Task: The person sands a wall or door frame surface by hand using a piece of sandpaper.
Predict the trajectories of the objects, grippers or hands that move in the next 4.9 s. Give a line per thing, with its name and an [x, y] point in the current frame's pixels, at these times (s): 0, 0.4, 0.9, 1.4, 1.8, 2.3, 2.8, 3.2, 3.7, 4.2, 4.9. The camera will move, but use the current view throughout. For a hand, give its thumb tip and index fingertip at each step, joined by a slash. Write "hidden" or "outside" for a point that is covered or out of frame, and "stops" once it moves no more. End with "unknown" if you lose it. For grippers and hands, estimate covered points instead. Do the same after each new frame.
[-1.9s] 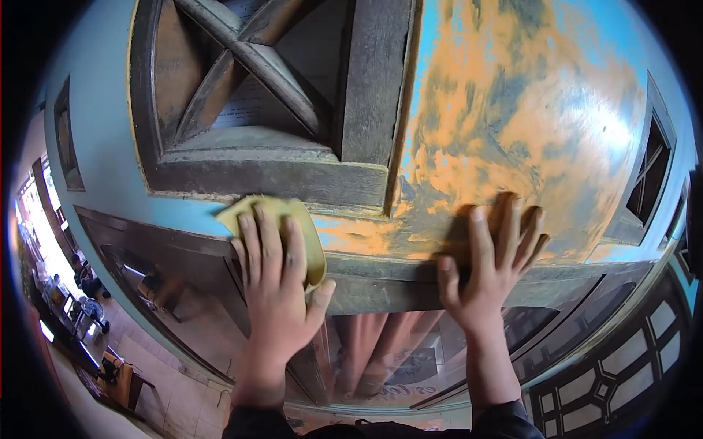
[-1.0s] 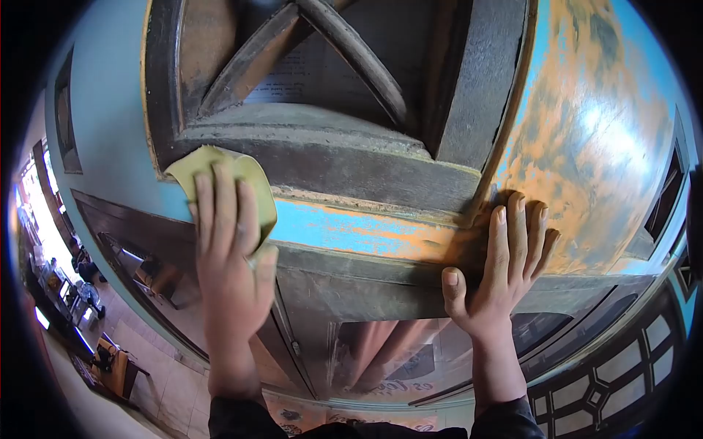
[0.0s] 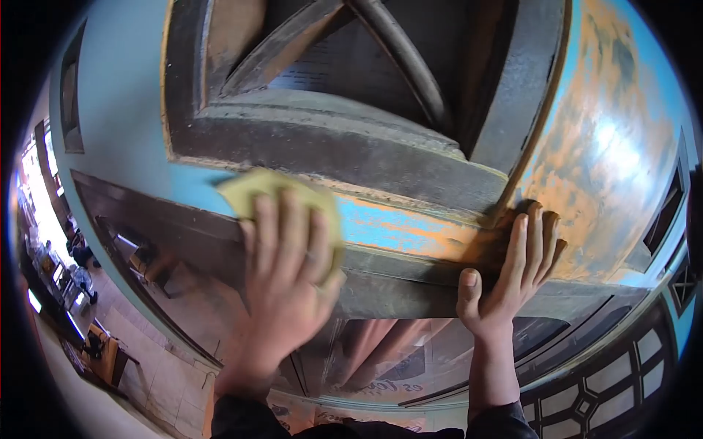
yellow sandpaper sheet: [283, 216] [256, 201] [309, 235] [311, 241] [260, 215] [321, 240] [395, 256] [465, 232] [518, 284] [577, 264] [601, 282]
left hand: [325, 266]/[313, 206] [305, 249]/[281, 191] [332, 273]/[323, 218] [353, 288]/[340, 231] [314, 252]/[286, 197] [353, 280]/[335, 221] [424, 303]/[434, 253] [477, 289]/[496, 233] [512, 316]/[540, 282] [566, 298]/[578, 288] [566, 313]/[573, 299]

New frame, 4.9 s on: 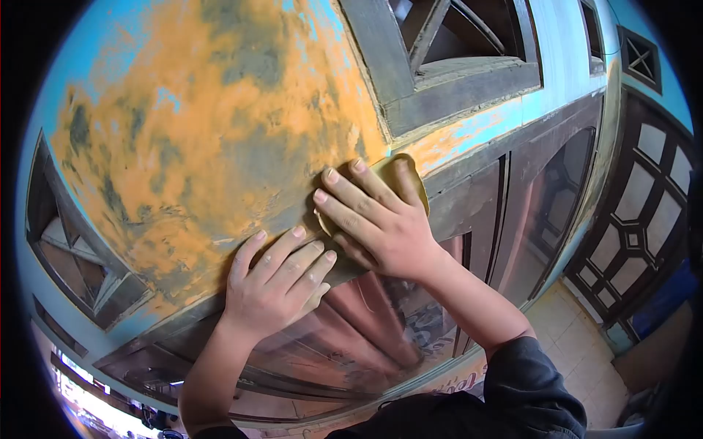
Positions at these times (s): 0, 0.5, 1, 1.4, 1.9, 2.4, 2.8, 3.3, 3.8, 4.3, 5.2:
yellow sandpaper sheet: [371, 200] [372, 204] [480, 160] [450, 171] [450, 166] [488, 139] [486, 152] [485, 142] [482, 139] [499, 133] [477, 160]
left hand: [323, 281]/[325, 259] [338, 257]/[335, 228] [347, 228]/[373, 190] [355, 217]/[390, 188] [356, 217]/[391, 187] [360, 226]/[400, 182] [381, 219]/[418, 173] [404, 203]/[432, 160] [405, 199]/[426, 157] stops
right hand: [340, 232]/[319, 194] [365, 226]/[350, 198] [459, 169]/[461, 142] [427, 214]/[417, 176] [425, 210]/[417, 171] [459, 172]/[458, 138] [470, 178]/[467, 149] [467, 168]/[464, 141] [454, 163]/[458, 135] [475, 145]/[483, 120] [462, 180]/[466, 151]

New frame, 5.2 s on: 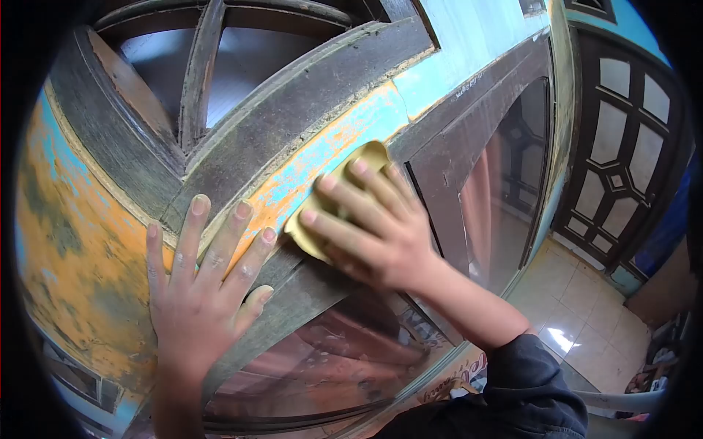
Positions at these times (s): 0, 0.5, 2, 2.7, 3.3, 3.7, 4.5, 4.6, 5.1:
yellow sandpaper sheet: [343, 203] [355, 193] [373, 165] [379, 156] [428, 121] [356, 174] [79, 297] [36, 204] hidden
left hand: [256, 288]/[258, 235] [255, 288]/[258, 235] [258, 287]/[258, 233] [264, 288]/[272, 234] [290, 286]/[303, 228] [284, 318]/[293, 268] [94, 335]/[60, 302] unknown
right hand: [332, 234]/[312, 204] [340, 221]/[317, 195] [352, 184]/[340, 153] [353, 181]/[337, 142] [395, 129]/[379, 83] [345, 204]/[309, 174] [103, 332]/[73, 306] unknown

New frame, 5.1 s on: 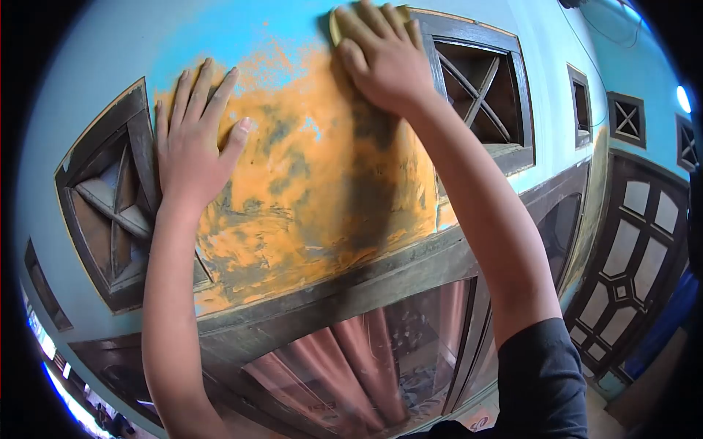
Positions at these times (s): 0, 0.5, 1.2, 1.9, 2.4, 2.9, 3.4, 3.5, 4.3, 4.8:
yellow sandpaper sheet: [370, 33] [341, 47] [337, 25] [285, 26] [340, 40] [372, 165] [366, 198] [345, 237] [349, 224] [338, 132]
left hand: [238, 119]/[234, 70] [239, 129]/[227, 80] [239, 126]/[227, 76] [247, 73]/[228, 31] [278, 217]/[258, 163] [278, 272]/[257, 231] [274, 275]/[260, 241] [270, 276]/[256, 243] [263, 276]/[250, 248] [269, 274]/[247, 237]
right hand: [344, 44]/[343, 8] [313, 58]/[311, 19] [318, 37]/[314, 3] [269, 43]/[261, 7] [326, 55]/[320, 19] [347, 190]/[346, 149] [339, 222]/[337, 181] [325, 267]/[313, 231] [328, 256]/[316, 216] [320, 162]/[306, 118]

